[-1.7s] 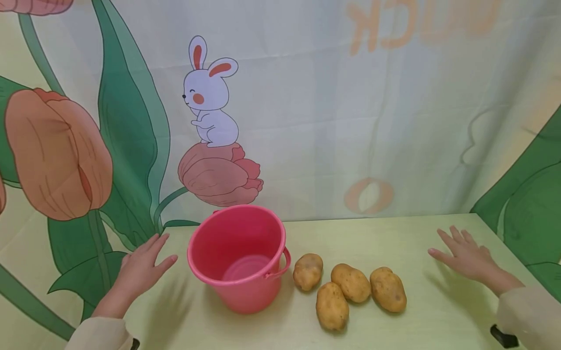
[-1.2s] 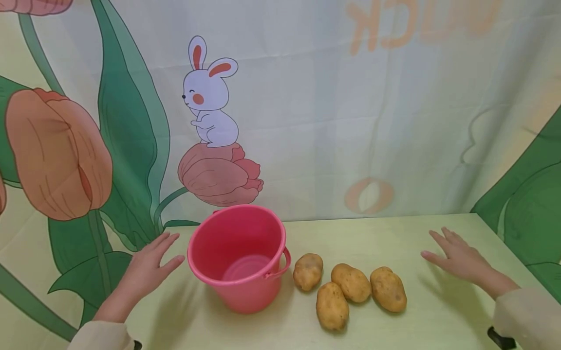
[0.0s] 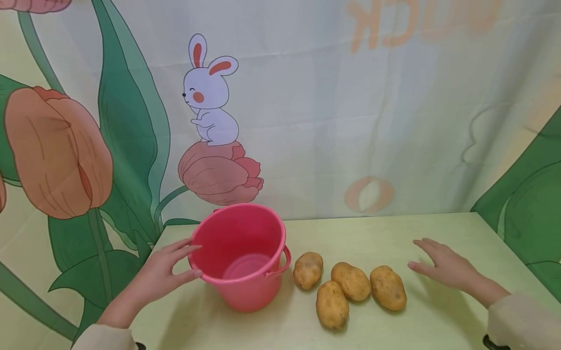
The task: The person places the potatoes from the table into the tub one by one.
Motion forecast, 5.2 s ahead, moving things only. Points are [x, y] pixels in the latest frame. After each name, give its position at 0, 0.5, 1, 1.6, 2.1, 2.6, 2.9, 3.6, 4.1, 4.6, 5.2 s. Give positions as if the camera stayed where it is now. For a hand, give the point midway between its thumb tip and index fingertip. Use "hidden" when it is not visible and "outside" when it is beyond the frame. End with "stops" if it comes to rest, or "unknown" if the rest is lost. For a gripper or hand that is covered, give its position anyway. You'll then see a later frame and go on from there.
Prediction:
yellow-brown potato: [388, 289] [388, 289] [388, 289] [388, 289] [388, 289] [388, 289] [388, 287] [389, 286] [389, 280] [389, 264] [383, 251]
left hand: [210, 253] [211, 263] stops

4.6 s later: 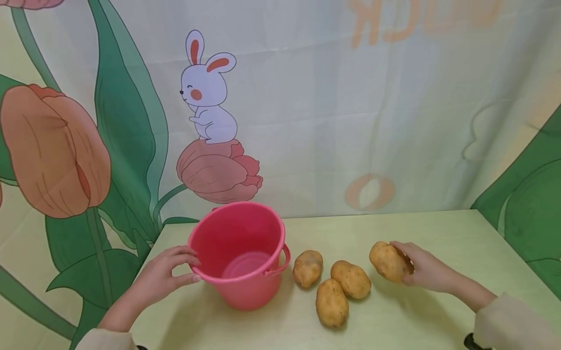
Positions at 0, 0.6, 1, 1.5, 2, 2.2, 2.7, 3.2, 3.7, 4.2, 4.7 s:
yellow-brown potato: [388, 262] [383, 250] [376, 246] [366, 240] [358, 230] [355, 230] [338, 227] [323, 226] [305, 225] [289, 227] [275, 231]
right hand: [388, 254] [382, 242] [376, 238] [367, 232] [360, 222] [356, 222] [340, 220] [326, 219] [309, 218] [292, 221] [279, 224]

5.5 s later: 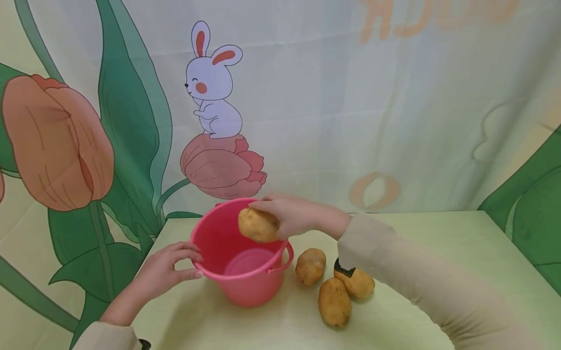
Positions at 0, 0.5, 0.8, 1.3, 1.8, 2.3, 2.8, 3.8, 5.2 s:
yellow-brown potato: [259, 225] [252, 232] [249, 238] [245, 246] [241, 256] [240, 264] [243, 268] stops
right hand: [263, 219] [258, 226] [254, 232] [251, 238] [247, 248] [249, 256] [249, 255] [252, 249] [277, 226]

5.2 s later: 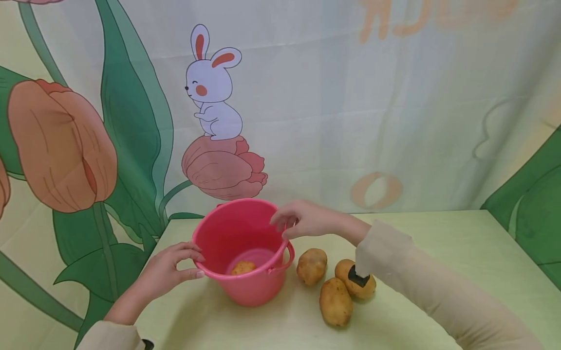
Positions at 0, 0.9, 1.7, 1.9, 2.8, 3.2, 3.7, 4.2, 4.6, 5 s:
right hand: [277, 227] [300, 234] [304, 246] [305, 249] [306, 256] [307, 255] [308, 251] [306, 253] [307, 253] [311, 251]

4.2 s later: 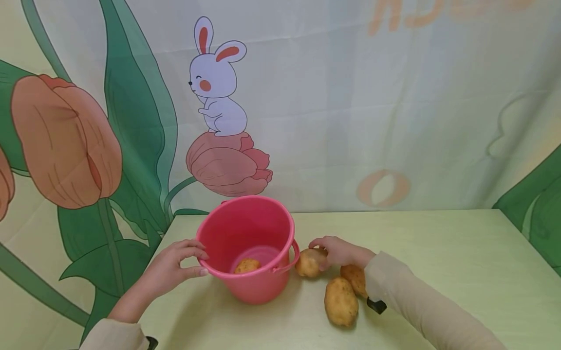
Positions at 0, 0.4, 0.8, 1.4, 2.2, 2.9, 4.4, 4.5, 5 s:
small yellow-brown potato: [311, 262] [313, 263] [316, 259] [317, 257] [319, 254] [319, 251] [316, 230] [315, 228] [307, 224]
right hand: [311, 252] [313, 252] [316, 250] [319, 248] [321, 244] [321, 243] [317, 221] [316, 220] [308, 216]

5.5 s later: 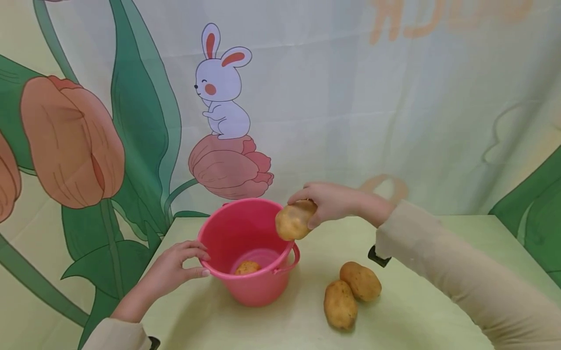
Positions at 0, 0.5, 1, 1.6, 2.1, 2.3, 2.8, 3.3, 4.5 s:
small yellow-brown potato: [294, 222] [281, 220] [273, 225] [265, 229] [263, 238] [262, 240] [261, 249] [260, 254] [264, 257]
right hand: [297, 214] [284, 214] [276, 217] [270, 222] [266, 230] [266, 232] [264, 240] [264, 245] [266, 247]

